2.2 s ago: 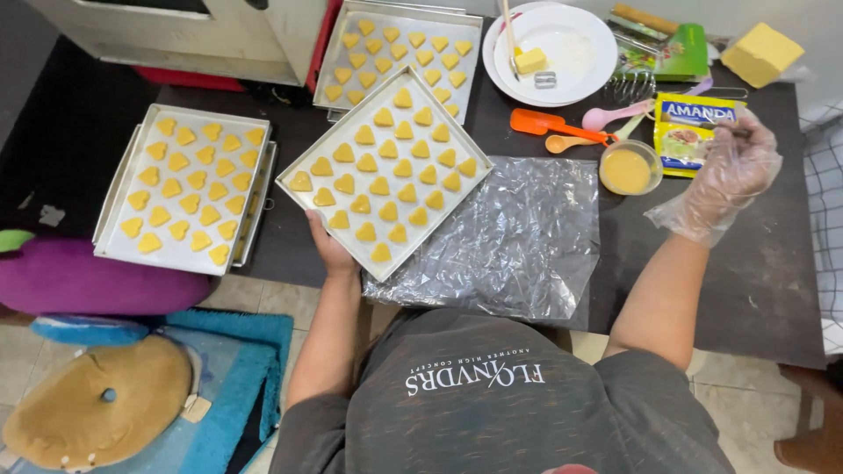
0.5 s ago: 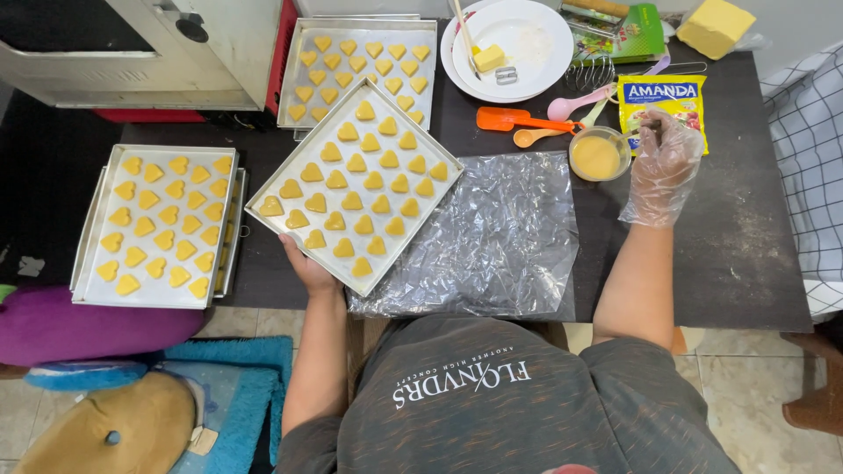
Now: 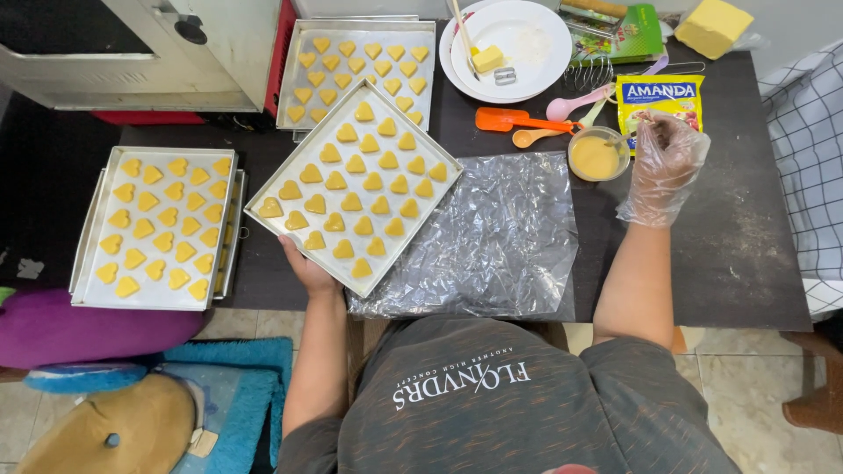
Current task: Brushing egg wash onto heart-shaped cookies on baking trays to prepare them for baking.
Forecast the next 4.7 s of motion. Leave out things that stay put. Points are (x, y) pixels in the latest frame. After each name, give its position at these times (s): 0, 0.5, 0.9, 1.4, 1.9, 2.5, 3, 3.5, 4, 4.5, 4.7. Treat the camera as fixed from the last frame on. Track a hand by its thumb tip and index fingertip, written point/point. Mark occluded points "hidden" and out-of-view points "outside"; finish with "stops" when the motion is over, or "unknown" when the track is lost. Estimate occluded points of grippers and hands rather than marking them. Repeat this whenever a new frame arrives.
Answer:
small thin pastry brush: (634, 134) (635, 134) (640, 134) (644, 135) (636, 135) (661, 131) (673, 116) (503, 85) (376, 173) (372, 182) (372, 184)
right hand: (650, 114)/(646, 120) (651, 114)/(645, 124) (654, 112)/(651, 122) (660, 114)/(660, 124) (651, 121)/(653, 117) (675, 117)/(680, 115) (705, 113)/(711, 110) (528, 75)/(546, 72) (389, 160)/(396, 149) (384, 171)/(389, 159) (383, 176)/(389, 164)

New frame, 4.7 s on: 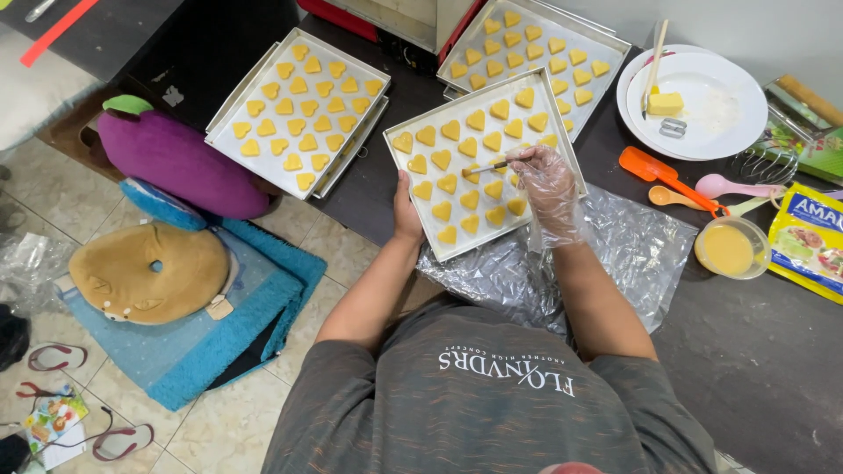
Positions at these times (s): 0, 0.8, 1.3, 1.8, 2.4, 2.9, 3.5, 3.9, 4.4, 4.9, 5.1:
small thin pastry brush: (498, 165) (510, 157) (504, 166) (506, 166) (594, 123) (698, 185) (810, 252) (790, 246) stops
right hand: (512, 163)/(524, 154) (526, 153)/(536, 149) (518, 161)/(527, 154) (520, 161)/(528, 151) (626, 124)/(644, 116) unknown

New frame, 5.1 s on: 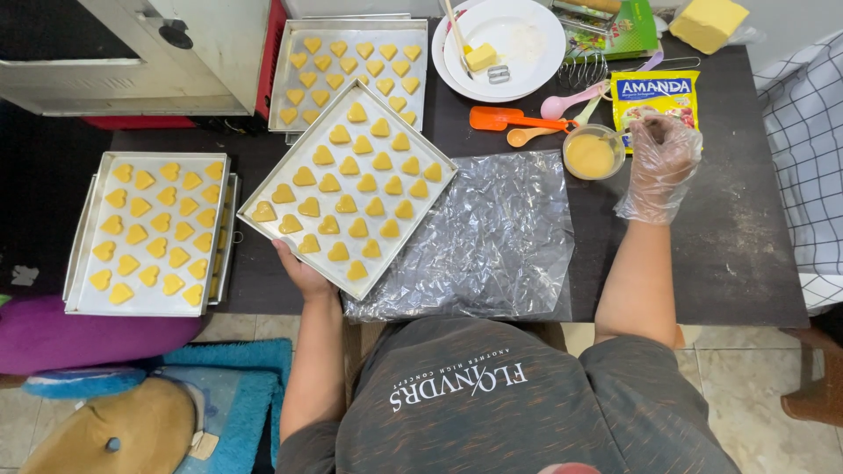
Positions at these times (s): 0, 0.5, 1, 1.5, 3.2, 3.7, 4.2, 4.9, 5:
small thin pastry brush: (627, 133) (628, 131) (627, 132) (641, 128) hidden (389, 142) (385, 160) (390, 153) (391, 151)
left hand: (274, 240)/(294, 200) (274, 240)/(294, 199) (274, 241)/(294, 198) (274, 240)/(294, 198) (279, 234)/(299, 201) (261, 230)/(292, 210) stops

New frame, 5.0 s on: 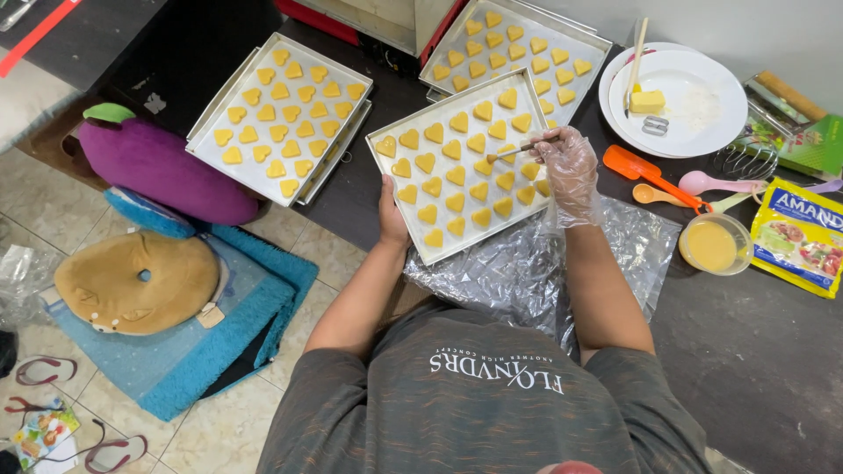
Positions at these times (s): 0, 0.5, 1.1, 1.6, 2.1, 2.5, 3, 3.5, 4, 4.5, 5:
small thin pastry brush: (522, 149) (515, 156) (518, 157) (526, 146) (521, 146) (519, 154) (563, 123) outside outside (799, 240) (766, 240)
left hand: (386, 164)/(418, 156) (387, 164)/(419, 155) (387, 165)/(418, 155) (388, 164)/(419, 154) (389, 164)/(420, 155) (387, 164)/(418, 154) (388, 165)/(420, 155) (387, 173)/(418, 151) (387, 173)/(419, 151) (389, 173)/(421, 148) (400, 167)/(437, 147)
right hand: (539, 144)/(544, 136) (528, 149)/(533, 141) (532, 149)/(536, 141) (543, 141)/(548, 135) (539, 140)/(544, 136) (533, 145)/(536, 139) (588, 121)/(600, 116) outside outside (822, 238)/outside (788, 239)/(802, 234)

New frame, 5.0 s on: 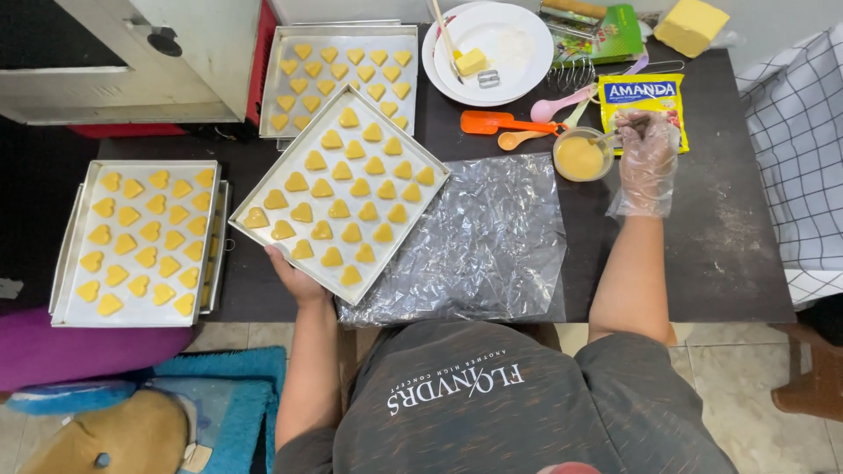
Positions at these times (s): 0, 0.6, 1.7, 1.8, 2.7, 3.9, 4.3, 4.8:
small thin pastry brush: (611, 134) (612, 129) (611, 134) (614, 134) (665, 85) (396, 148) (392, 153) (390, 154)
left hand: (262, 239)/(291, 201) (264, 240)/(290, 204) (264, 242)/(289, 206) (264, 242)/(289, 206) (267, 247)/(292, 207) (260, 242)/(291, 220) stops
right hand: (626, 125)/(632, 117) (630, 119)/(629, 116) (614, 114)/(631, 118) (616, 113)/(632, 117) (694, 87)/(701, 93) (396, 130)/(411, 124) (392, 140)/(404, 134) (390, 146)/(404, 139)

